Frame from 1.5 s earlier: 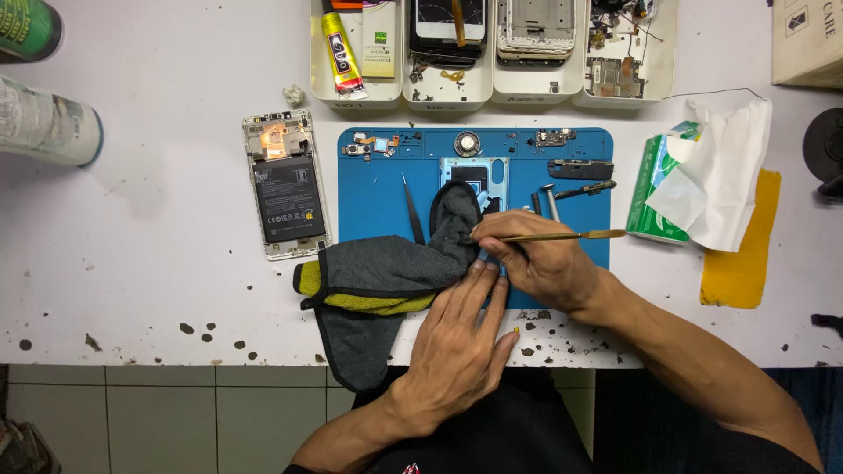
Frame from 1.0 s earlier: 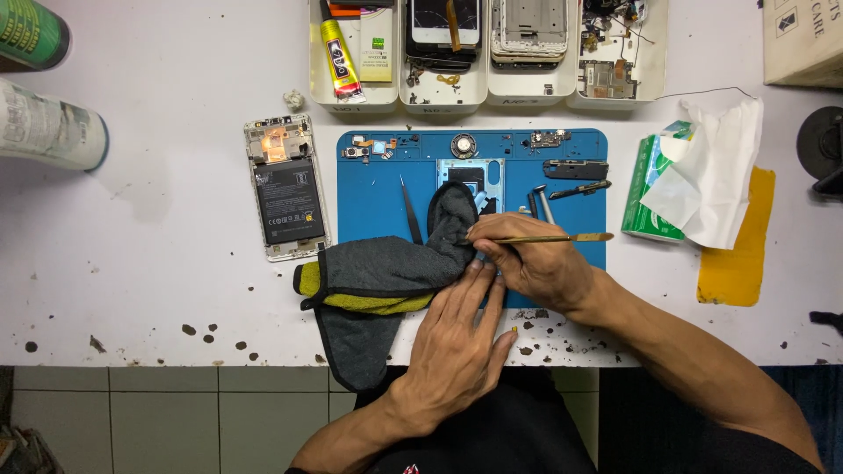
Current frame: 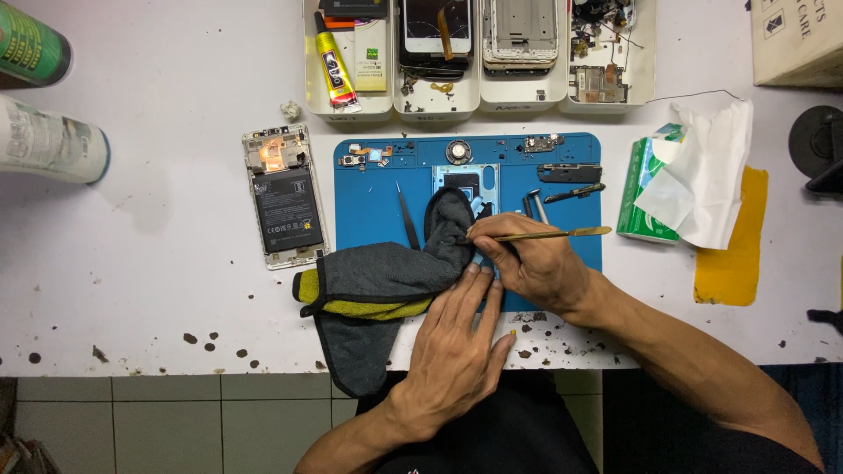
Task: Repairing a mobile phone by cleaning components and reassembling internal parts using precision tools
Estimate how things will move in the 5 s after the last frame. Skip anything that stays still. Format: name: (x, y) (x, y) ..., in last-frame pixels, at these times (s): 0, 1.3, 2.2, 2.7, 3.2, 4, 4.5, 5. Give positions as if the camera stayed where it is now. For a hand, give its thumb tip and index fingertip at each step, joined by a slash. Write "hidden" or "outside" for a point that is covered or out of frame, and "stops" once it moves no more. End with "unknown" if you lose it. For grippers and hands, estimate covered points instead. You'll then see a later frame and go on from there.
grey and yellow-green microfiber cloth: (379, 284) (359, 280) (380, 276) (342, 290) (324, 266) stops
brass double-ended spatula tool: (536, 234) (564, 175) (462, 237) (510, 243) (505, 242) (529, 254) (552, 148) (552, 201)
light blue phone cover piece with camera lens: (479, 262) (478, 254) (429, 244) (457, 260) (459, 266) (467, 245) (459, 235) (454, 235)
left hand: (513, 334)/(499, 281) (452, 261)/(452, 251) (348, 230)/(350, 224) (279, 217)/(275, 197) (411, 250)/(416, 219) (448, 258)/(453, 220) (440, 240)/(455, 214) (451, 248)/(453, 213)
right hand: (480, 243)/(477, 233) (534, 199)/(529, 209) (462, 236)/(446, 225) (487, 248)/(469, 230) (483, 259)/(467, 232) (495, 236)/(485, 216) (557, 192)/(522, 193) (562, 214)/(532, 182)

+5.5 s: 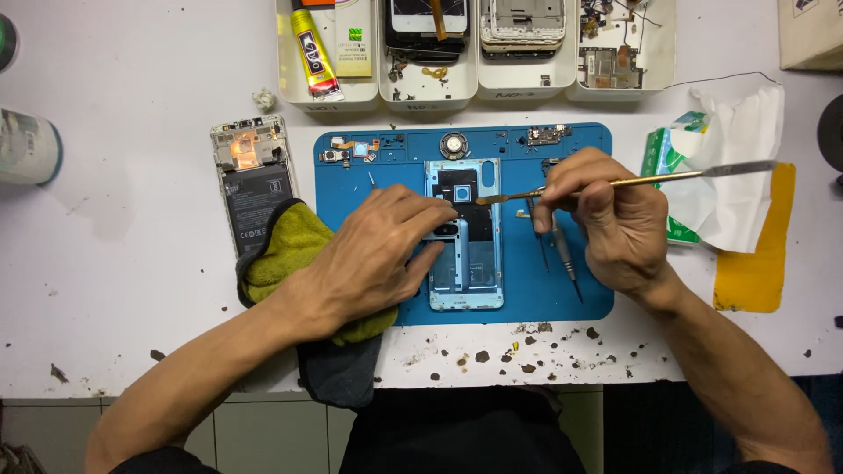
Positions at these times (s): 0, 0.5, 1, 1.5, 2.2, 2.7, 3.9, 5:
brass double-ended spatula tool: (626, 183) (588, 171) (525, 137) (518, 134) (514, 123) (514, 120) (509, 222) (507, 120)
left hand: (434, 241)/(453, 216) (438, 235)/(448, 223) (439, 236)/(450, 226) (439, 234)/(446, 230) (438, 234)/(445, 231) (446, 237)/(448, 226) (421, 225)/(432, 204) (450, 239)/(448, 227)
right hand: (596, 180)/(544, 192) (510, 206)/(520, 193) (477, 184)/(463, 160) (477, 183)/(466, 162) (474, 183)/(464, 168) (489, 177)/(522, 76) (482, 243)/(482, 231) (473, 173)/(477, 179)

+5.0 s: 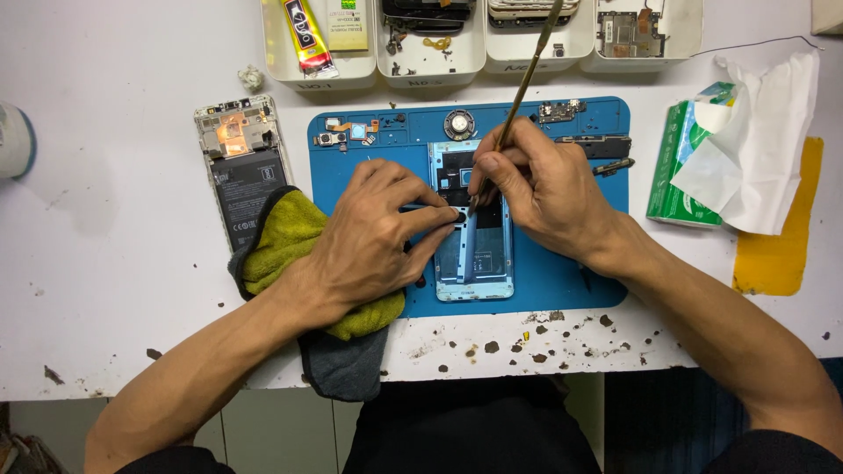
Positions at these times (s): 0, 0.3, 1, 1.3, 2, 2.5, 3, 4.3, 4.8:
brass double-ended spatula tool: (519, 96) (520, 97) (514, 97) (534, 98) (531, 101) (530, 101) (535, 102) (529, 101) (519, 103)
right hand: (482, 156)/(486, 162) (483, 154)/(487, 162) (479, 158)/(484, 167) (491, 148)/(487, 145) (490, 151)/(492, 150) (488, 153)/(490, 149) (491, 150)/(494, 149) (487, 156)/(491, 155) (482, 160)/(486, 161)

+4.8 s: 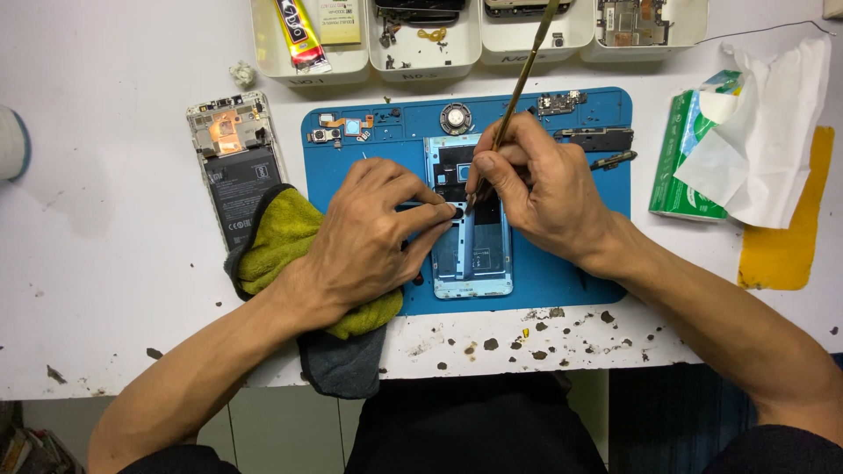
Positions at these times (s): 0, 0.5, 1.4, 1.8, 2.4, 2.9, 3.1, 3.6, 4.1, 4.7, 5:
grey and yellow-green microfiber cloth: (292, 266) (292, 266) (292, 266) (292, 266) (292, 266) (292, 266) (292, 266) (292, 266) (338, 306) (321, 318) (314, 324)
brass double-ended spatula tool: (516, 95) (538, 87) (399, 174) (361, 187) (355, 222) (365, 221) (366, 226) (378, 226) (389, 226) stops
light blue phone cover piece with camera lens: (458, 219) (461, 222) hidden hidden (389, 306) stops
black precision tweezers: hidden hidden (402, 278) (402, 278) (386, 218) (513, 225) (527, 234) (487, 252) (522, 221) (571, 178) (598, 154)
left hand: (452, 222)/(450, 212) (452, 222)/(450, 210) (404, 199)/(414, 182) (372, 203)/(374, 207) (361, 207)/(355, 209) (375, 197)/(360, 217) (373, 198)/(359, 221) (378, 203)/(353, 246) (339, 302)/(350, 281) (307, 304)/(306, 299) (397, 239)/(396, 224)
right hand: (479, 155)/(483, 156) (497, 142)/(492, 140) (401, 233)/(399, 221) (367, 245)/(377, 237) (402, 245)/(423, 249) (533, 221)/(524, 213) (547, 235)/(536, 218) (479, 257)/(476, 241) (429, 259)/(405, 257) (421, 261)/(402, 265) (771, 47)/(521, 69)

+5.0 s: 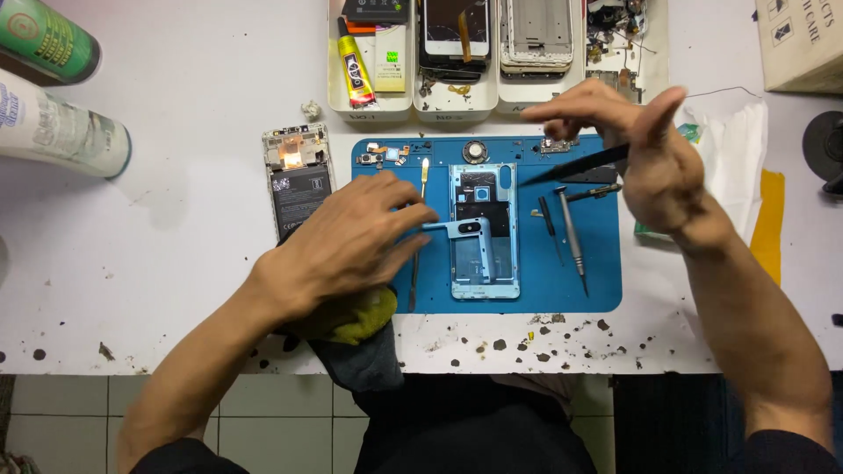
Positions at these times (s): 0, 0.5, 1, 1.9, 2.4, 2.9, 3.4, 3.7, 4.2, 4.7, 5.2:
black precision tweezers: (586, 162) (577, 174) (552, 169) (540, 185) (541, 187) (541, 189) (554, 211) (553, 215) stops
left hand: (426, 240)/(426, 228) (453, 235)/(450, 229) (452, 226)/(459, 222) (461, 229)/(462, 222) stops
right hand: (691, 90)/(530, 109) (534, 193)/(536, 175) (524, 185)/(511, 181) (498, 212)/(493, 203) (498, 212)/(496, 207) (498, 213)/(496, 208) (507, 222)/(501, 214) (501, 223)/(500, 221) (501, 228)/(501, 225) stops

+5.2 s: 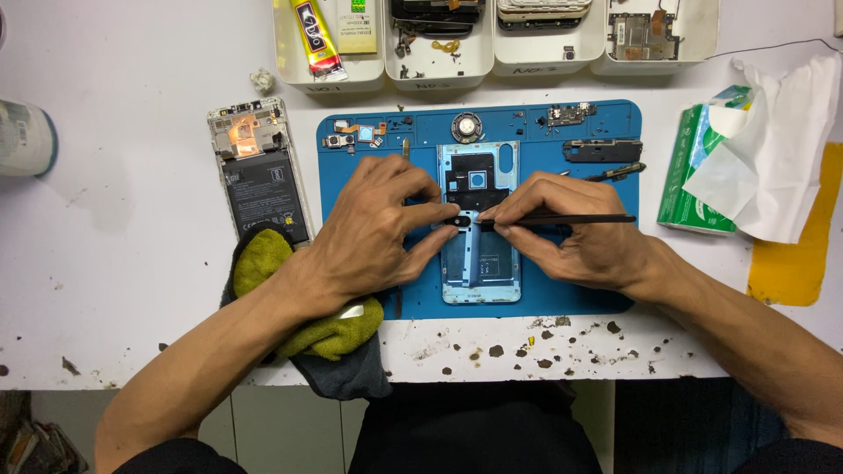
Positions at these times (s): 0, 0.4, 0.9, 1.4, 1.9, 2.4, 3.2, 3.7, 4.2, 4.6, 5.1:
black precision tweezers: (557, 219) (557, 222) (555, 238) (537, 286) (537, 289) (599, 209) (551, 251) (545, 258) (542, 269) (535, 268) (545, 267)
right hand: (501, 225)/(500, 223) (502, 225)/(501, 223) (497, 239)/(499, 240) (490, 250)/(486, 256) (490, 257)/(486, 261) (518, 207)/(529, 200) (492, 238)/(489, 240) (491, 237)/(486, 240) (489, 246)/(484, 251) (486, 244)/(483, 249) (488, 242)/(491, 247)

